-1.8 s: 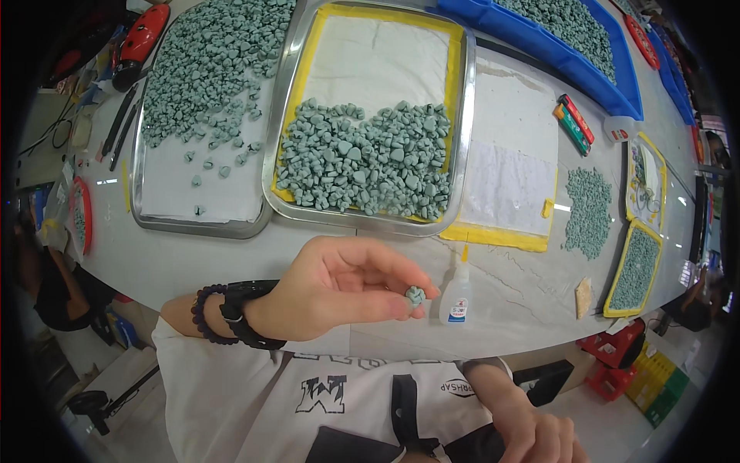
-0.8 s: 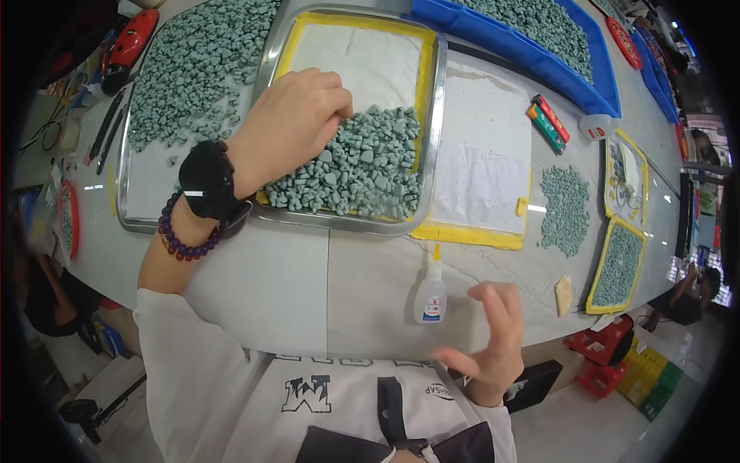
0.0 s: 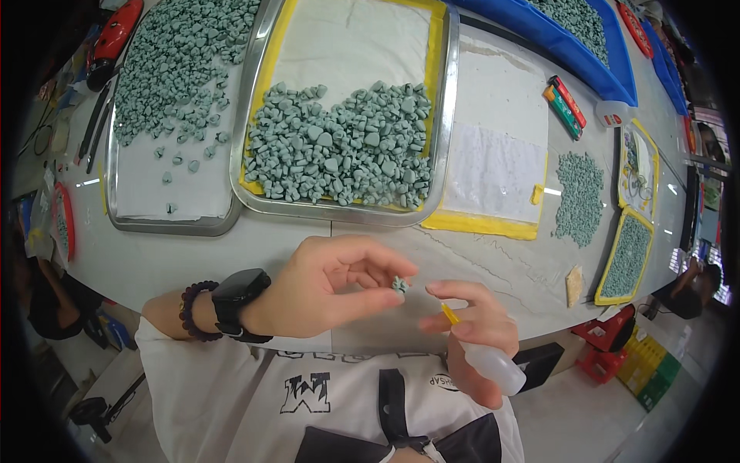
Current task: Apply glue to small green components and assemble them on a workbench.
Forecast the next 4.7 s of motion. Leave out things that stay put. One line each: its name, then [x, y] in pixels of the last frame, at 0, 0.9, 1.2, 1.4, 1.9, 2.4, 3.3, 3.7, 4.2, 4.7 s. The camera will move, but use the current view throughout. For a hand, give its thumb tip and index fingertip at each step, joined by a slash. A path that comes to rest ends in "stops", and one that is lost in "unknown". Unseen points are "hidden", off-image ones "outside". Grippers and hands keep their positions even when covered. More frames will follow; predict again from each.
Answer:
glue bottle with yellow nozzle: [488, 360] [471, 356] [472, 356] [474, 356] [477, 356] [462, 275] stops
green stone component: [400, 285] [397, 290] [398, 290] [397, 291] [398, 292] [387, 298] [406, 306] hidden hidden hidden
left hand: [387, 301]/[410, 264] [387, 303]/[413, 275] [388, 307]/[412, 276] [388, 307]/[413, 277] [386, 306]/[412, 278] [378, 309]/[398, 281] [389, 321]/[405, 295] [380, 321]/[404, 313] [380, 328]/[409, 331] [383, 322]/[411, 315]
right hand: [495, 411]/[462, 327] [468, 384]/[429, 320] [466, 383]/[430, 320] [466, 383]/[430, 320] [470, 379]/[432, 320] [492, 281]/[491, 267] [406, 331]/[431, 321] [398, 324]/[421, 311] [395, 333]/[424, 318] [398, 327]/[418, 315]

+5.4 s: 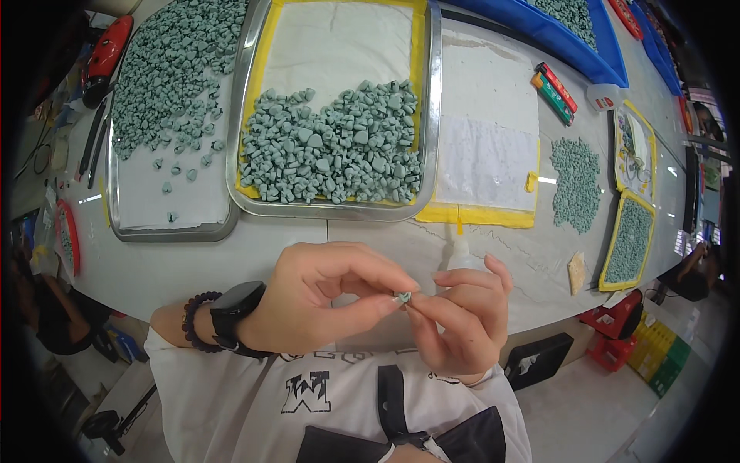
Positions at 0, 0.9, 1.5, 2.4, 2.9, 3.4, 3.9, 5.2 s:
glue bottle with yellow nozzle: [460, 260] [460, 260] [460, 260] [460, 260] [460, 260] [551, 384] [541, 385] [475, 269]
green stone component: hidden hidden hidden hidden [382, 299] [436, 310] [432, 313] [417, 316]
left hand: [380, 307]/[406, 282] [420, 335]/[441, 328] [202, 211]/[190, 190] [277, 113]/[295, 104] [369, 312]/[378, 290] [411, 322]/[436, 294] [413, 330]/[436, 298] [400, 326]/[423, 298]
right hand: [406, 306]/[411, 296] [444, 323]/[450, 323] [484, 282]/[499, 247] [512, 290]/[529, 270] [432, 320]/[453, 273] [559, 436]/[525, 348] [543, 429]/[488, 353] [493, 261]/[492, 244]

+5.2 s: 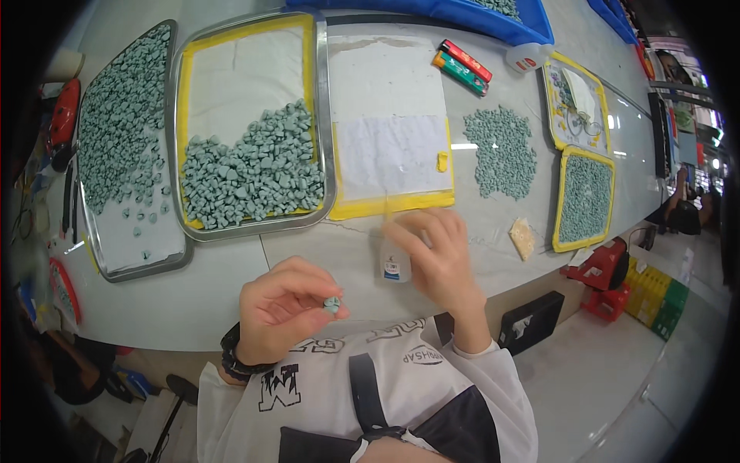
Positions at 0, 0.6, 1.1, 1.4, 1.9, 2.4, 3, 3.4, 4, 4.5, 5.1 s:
green stone component: [332, 304] [343, 313] [344, 314] [346, 314] [347, 314] [351, 310] [349, 315] [350, 311] [352, 311] [349, 309] [334, 320]
tiny green chip: hidden hidden [480, 211] [479, 209] [476, 207] [402, 307] [358, 316] hidden hidden hidden hidden
left hand: [322, 315]/[330, 289] [333, 326]/[347, 300] [335, 326]/[347, 301] [336, 327]/[349, 303] [338, 325]/[350, 301] [342, 322]/[356, 295] [341, 328]/[357, 303] [340, 318]/[359, 302] [340, 319]/[356, 303] [335, 317]/[348, 301] [323, 325]/[333, 316]
right hand: [419, 243]/[411, 228] [493, 205]/[498, 200] [484, 219]/[492, 213] [481, 218]/[488, 211] [485, 216]/[488, 211] [412, 300]/[417, 294] [371, 317]/[369, 314] [365, 311]/[368, 311] [367, 314]/[368, 310] [364, 307]/[362, 305] [353, 319]/[347, 321]

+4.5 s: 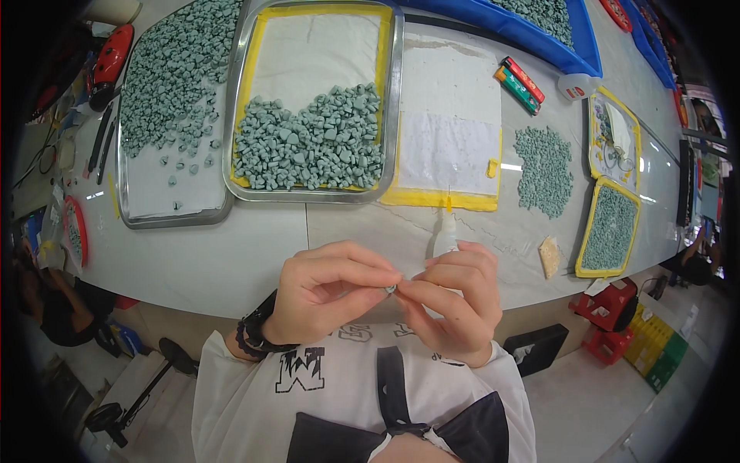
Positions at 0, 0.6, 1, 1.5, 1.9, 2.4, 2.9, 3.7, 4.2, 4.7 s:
glue bottle with yellow nozzle: [446, 238] [446, 238] [446, 238] [446, 238] [446, 238] [446, 238] [446, 238] [446, 238] [509, 335] [498, 342]
green stone component: [390, 289] [374, 298] [361, 336] [378, 329] [358, 288] hidden hidden hidden hidden hidden
green stone component: hidden hidden hidden hidden hidden hidden hidden hidden [390, 271] [402, 285]
left hand: [373, 297]/[393, 280] [359, 302]/[374, 294] [350, 328]/[364, 328] [364, 320]/[381, 319] [347, 286]/[360, 279] [379, 290]/[393, 284] [218, 157]/[214, 135] [293, 130]/[308, 119] [373, 281]/[386, 258] [397, 301]/[401, 268]
right hand: [402, 292]/[406, 286] [390, 301]/[390, 299] [381, 337]/[388, 349] [393, 331]/[401, 342] [377, 294]/[378, 295] [403, 291]/[405, 290] [424, 263]/[415, 250] [458, 261]/[474, 219] [484, 387]/[478, 314] [506, 382]/[449, 316]

